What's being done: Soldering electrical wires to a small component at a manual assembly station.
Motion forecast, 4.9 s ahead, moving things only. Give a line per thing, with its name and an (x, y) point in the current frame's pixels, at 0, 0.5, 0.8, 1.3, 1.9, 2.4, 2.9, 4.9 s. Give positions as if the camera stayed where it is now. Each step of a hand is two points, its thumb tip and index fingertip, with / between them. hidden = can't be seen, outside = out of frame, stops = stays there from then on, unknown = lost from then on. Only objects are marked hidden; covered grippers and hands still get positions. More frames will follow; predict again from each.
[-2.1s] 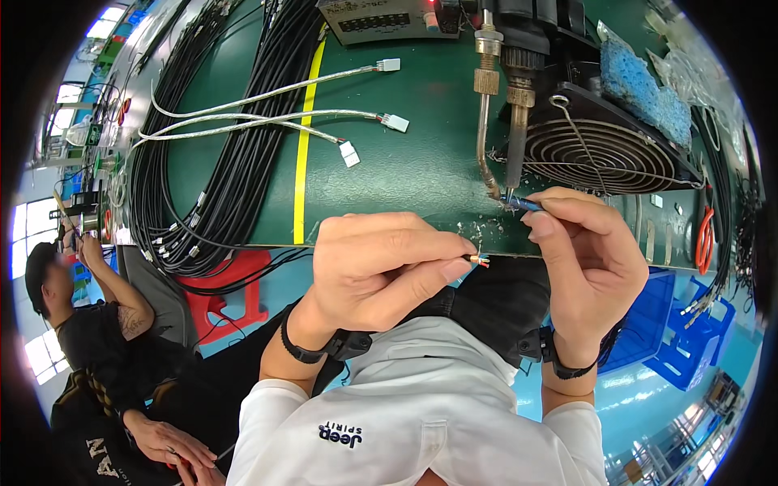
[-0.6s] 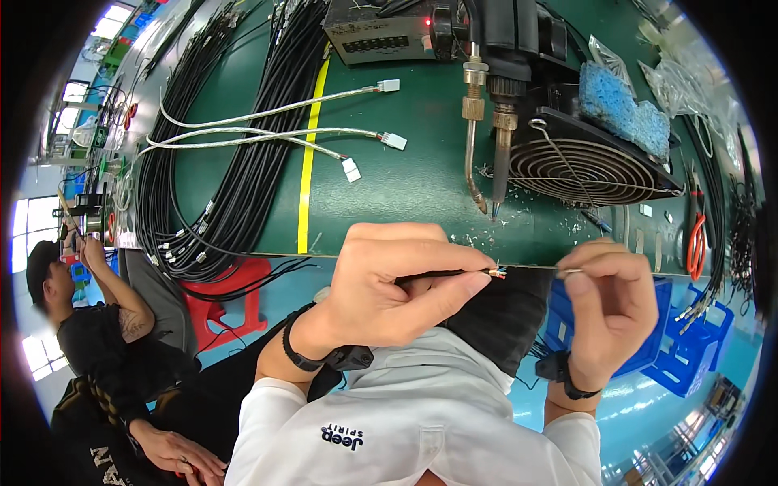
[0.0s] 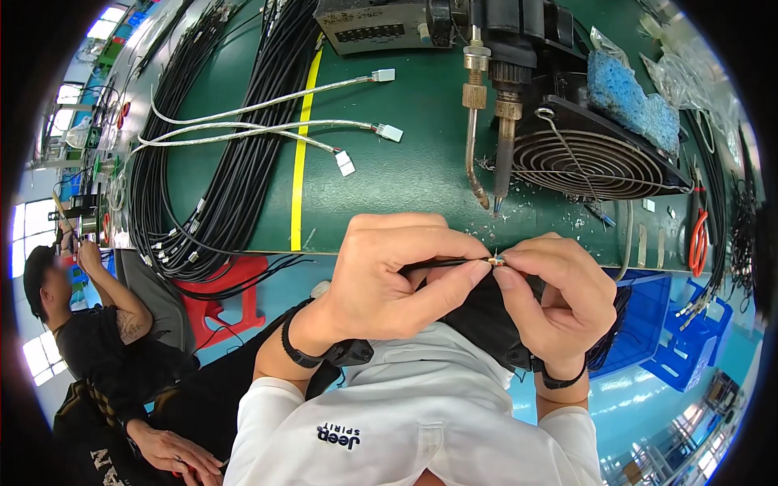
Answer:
black cable with stripped wire ends: (489, 260) (491, 262) (491, 259) (490, 253) (483, 248) (482, 243) hidden (480, 223)
small metal connector: hidden hidden hidden hidden (520, 244) (505, 239) (503, 239) (503, 218)
left hand: (472, 266)/(477, 255) (476, 269)/(481, 259) (475, 266)/(480, 255) (474, 261)/(478, 249) (464, 255)/(472, 245) (465, 249)/(475, 243) unknown
right hand: (500, 267)/(513, 254) (503, 267)/(515, 260) (490, 264)/(502, 262) (485, 266)/(498, 258) (524, 256)/(532, 232) (513, 250)/(519, 225) (511, 250)/(517, 225) (516, 227)/(519, 202)

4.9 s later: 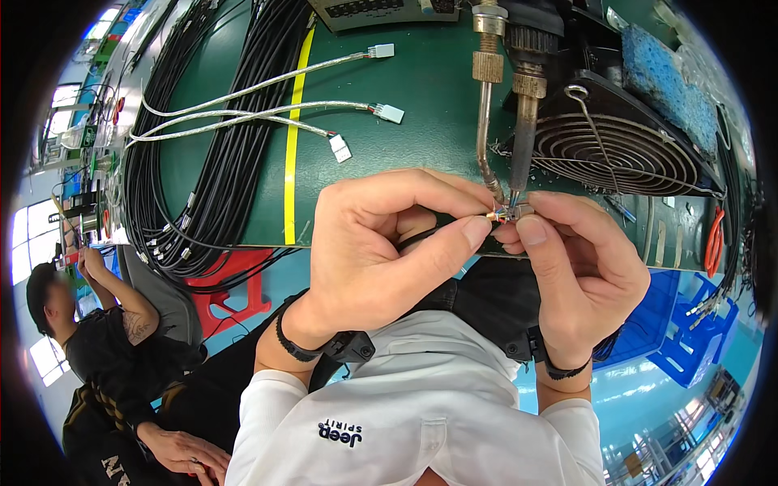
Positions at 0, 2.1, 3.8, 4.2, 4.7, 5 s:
left hand: (470, 232)/(480, 216) (472, 234)/(483, 219) (473, 248)/(478, 233) (474, 238)/(478, 225) (476, 231)/(482, 217) (474, 230)/(481, 217)

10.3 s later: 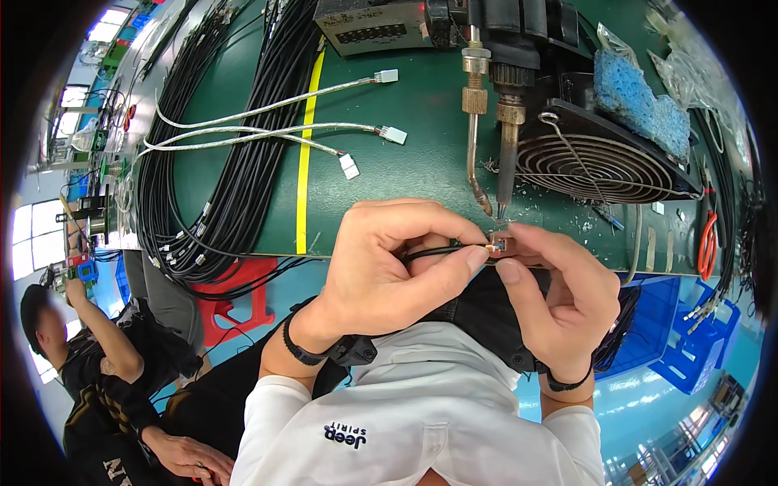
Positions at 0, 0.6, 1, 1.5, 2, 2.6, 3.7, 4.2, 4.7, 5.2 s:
black cable with stripped wire ends: (487, 247) (488, 244) (486, 242) (487, 243) (485, 235) (484, 229) (483, 229) (485, 231) (488, 239) (486, 227)
small metal connector: (501, 241) (507, 242) (507, 242) (506, 238) (506, 231) (508, 227) (507, 226) (508, 228) (508, 237) (509, 225)
left hand: (470, 256)/(474, 246) (473, 258)/(479, 241) (471, 256)/(477, 238) (471, 255)/(476, 240) (468, 250)/(472, 232) (470, 239)/(475, 227) (469, 238)/(476, 224) (464, 245)/(470, 231) (473, 250)/(476, 241) (470, 239)/(472, 230)
right hand: (505, 262)/(513, 235) (512, 260)/(521, 233) (514, 258)/(523, 235) (517, 250)/(521, 228) (519, 247)/(523, 224) (518, 241)/(523, 213) (507, 246)/(520, 213) (518, 243)/(523, 219) (515, 253)/(526, 229) (516, 242)/(523, 214)

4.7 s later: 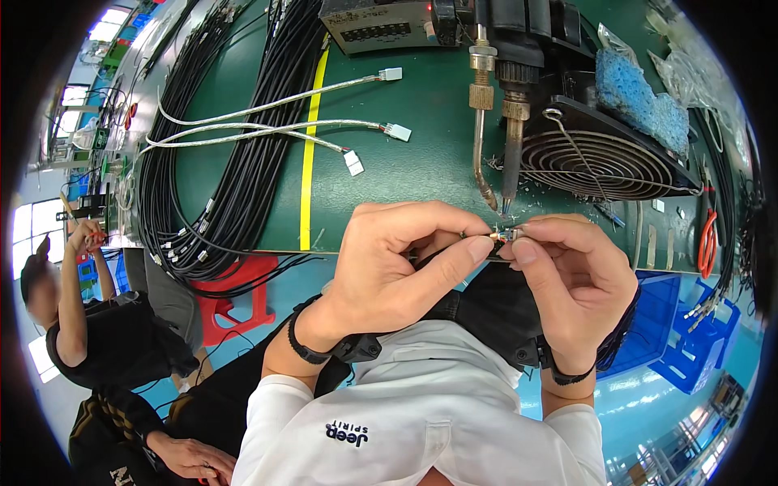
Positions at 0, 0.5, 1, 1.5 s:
black cable with stripped wire ends: (492, 236) (490, 223) (488, 213) hidden
small metal connector: (512, 233) (512, 222) (513, 210) (515, 212)
left hand: (478, 247)/(480, 238) (474, 235)/(476, 227) (473, 229)/(472, 219) unknown
right hand: (518, 250)/(529, 225) (519, 238)/(527, 210) (524, 223)/(532, 197) (525, 225)/(532, 197)

